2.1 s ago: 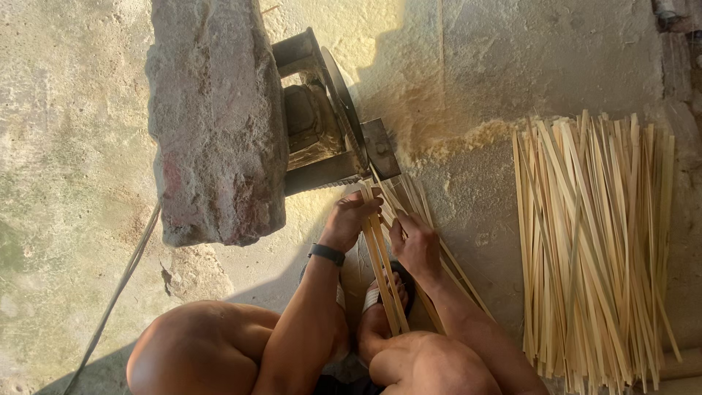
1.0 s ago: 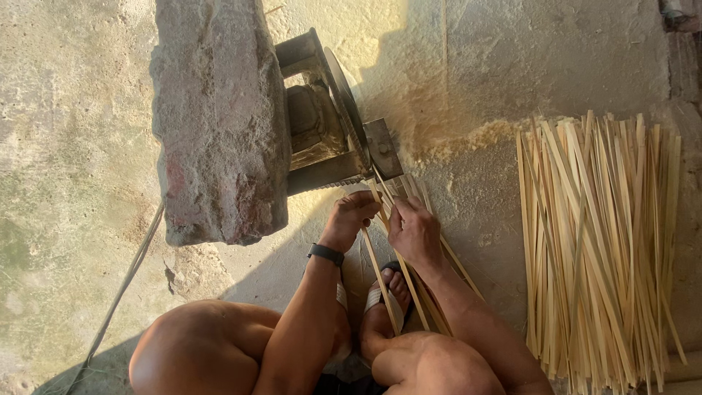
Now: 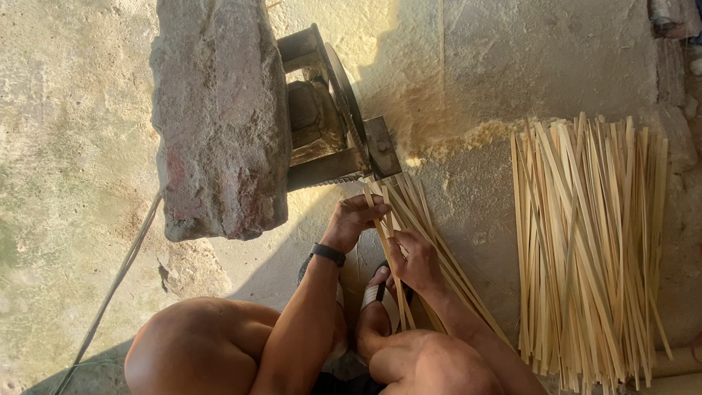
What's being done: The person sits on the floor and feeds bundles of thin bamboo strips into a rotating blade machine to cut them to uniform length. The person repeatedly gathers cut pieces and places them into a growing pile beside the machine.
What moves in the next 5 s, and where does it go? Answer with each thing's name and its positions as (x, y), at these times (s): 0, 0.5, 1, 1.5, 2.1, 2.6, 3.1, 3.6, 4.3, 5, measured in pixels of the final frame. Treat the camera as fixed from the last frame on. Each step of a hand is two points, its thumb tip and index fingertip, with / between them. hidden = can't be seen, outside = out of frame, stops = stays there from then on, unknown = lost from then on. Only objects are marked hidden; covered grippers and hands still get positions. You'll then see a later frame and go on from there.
bundle of thin bamboo strips: (443, 261) (443, 261) (443, 261) (443, 261) (465, 296) (692, 358) outside outside outside (369, 307)
left hand: (384, 207)/(385, 203) (375, 210)/(379, 200) (384, 207)/(383, 196) (370, 210)/(374, 199) (444, 277)/(458, 253) (567, 299)/(592, 283) (574, 368)/(598, 304) outside (357, 281)/(359, 262) (299, 240)/(303, 240)
right hand: (390, 239)/(392, 233) (388, 199)/(389, 194) (394, 218)/(396, 210) (419, 283)/(461, 236) (445, 310)/(460, 293) outside (604, 358)/(638, 342) outside (400, 342)/(398, 322) (388, 239)/(388, 241)

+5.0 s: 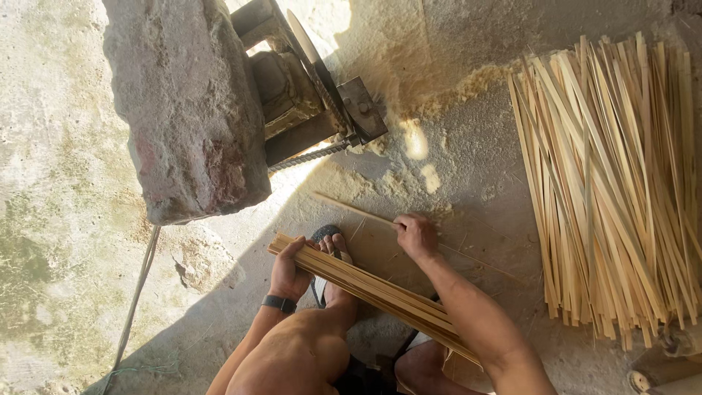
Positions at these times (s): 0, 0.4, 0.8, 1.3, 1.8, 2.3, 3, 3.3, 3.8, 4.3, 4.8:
bundle of thin bamboo strips: (375, 294) (383, 284) (402, 294) (394, 349) (406, 329) (382, 260) (387, 258) (386, 256) (386, 255) (384, 251) (379, 249)
single thin bamboo strip: (411, 230) (452, 138) (475, 138) (488, 246) (425, 268) (398, 228) (449, 245) stops
left hand: (301, 238)/(305, 237) (301, 228)/(305, 228) (322, 220)/(325, 216) (308, 240)/(313, 236) (360, 224)/(362, 216) (349, 202)/(350, 188) (357, 195)/(356, 191) (349, 195)/(354, 181) (356, 189)/(359, 185) stops
right hand: (395, 223)/(396, 225) (448, 136)/(447, 139) (478, 142)/(475, 140) (481, 250)/(485, 245) (420, 265)/(420, 250) (394, 226)/(393, 212) (393, 236)/(395, 221) (399, 227)/(399, 211) (376, 195)/(378, 190) (398, 223)/(397, 207) (375, 195)/(378, 183)

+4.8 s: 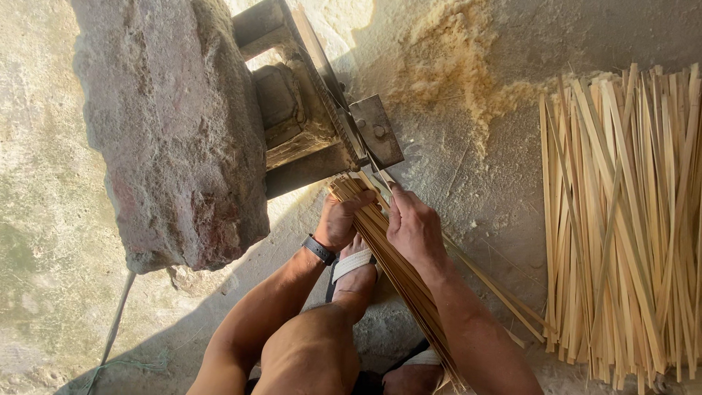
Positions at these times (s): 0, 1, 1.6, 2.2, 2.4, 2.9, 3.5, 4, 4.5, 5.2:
right hand: (392, 201)/(394, 187) (393, 196)/(394, 186) (386, 194)/(388, 183) (410, 221)/(410, 214) (412, 222)/(412, 216) (382, 186)/(384, 185) (400, 207)/(402, 193) (413, 223)/(421, 207) (389, 196)/(391, 184) (410, 228)/(411, 220)

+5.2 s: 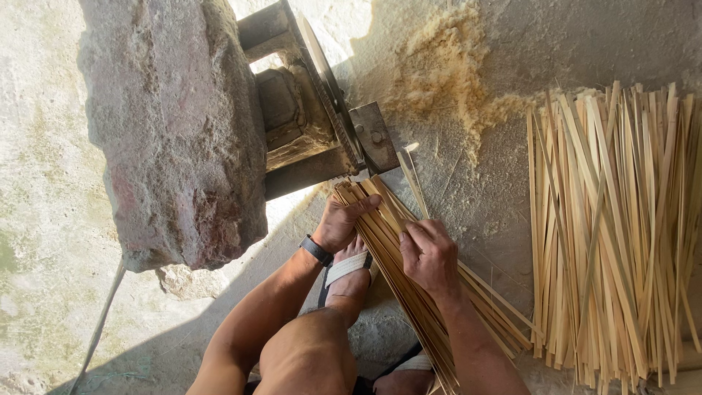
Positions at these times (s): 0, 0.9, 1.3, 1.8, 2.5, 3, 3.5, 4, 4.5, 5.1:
right hand: (406, 234)/(407, 226) (410, 228)/(416, 212) (388, 200)/(392, 189) (402, 225)/(404, 218) (391, 204)/(394, 195) (395, 202)/(397, 194) (398, 233)/(402, 220) (412, 227)/(411, 222) (405, 226)/(406, 218) (384, 194)/(385, 198)

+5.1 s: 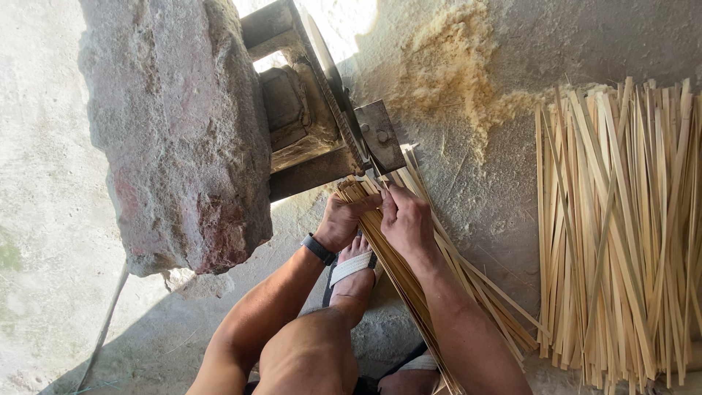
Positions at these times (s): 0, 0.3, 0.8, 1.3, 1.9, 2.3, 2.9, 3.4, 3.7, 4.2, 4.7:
right hand: (388, 194)/(388, 198) (412, 231)/(421, 214) (389, 198)/(392, 188) (404, 210)/(405, 202) (408, 230)/(406, 223) (398, 206)/(400, 201) (406, 220)/(408, 209) (414, 218)/(418, 207) (407, 215)/(408, 206) (411, 223)/(416, 209) (389, 194)/(390, 189)

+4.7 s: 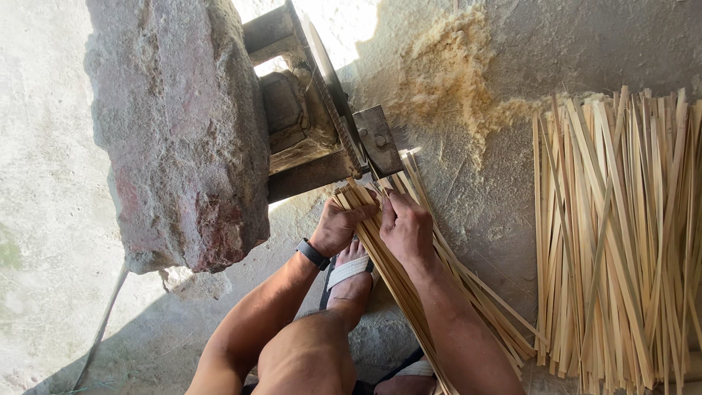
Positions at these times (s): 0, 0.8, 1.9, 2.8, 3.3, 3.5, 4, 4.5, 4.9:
right hand: (387, 199)/(388, 193) (391, 202)/(392, 192) (404, 231)/(412, 214) (402, 226)/(404, 212) (400, 212)/(403, 197) (402, 236)/(405, 222) (405, 220)/(404, 210) (408, 228)/(416, 208) (400, 207)/(401, 199)

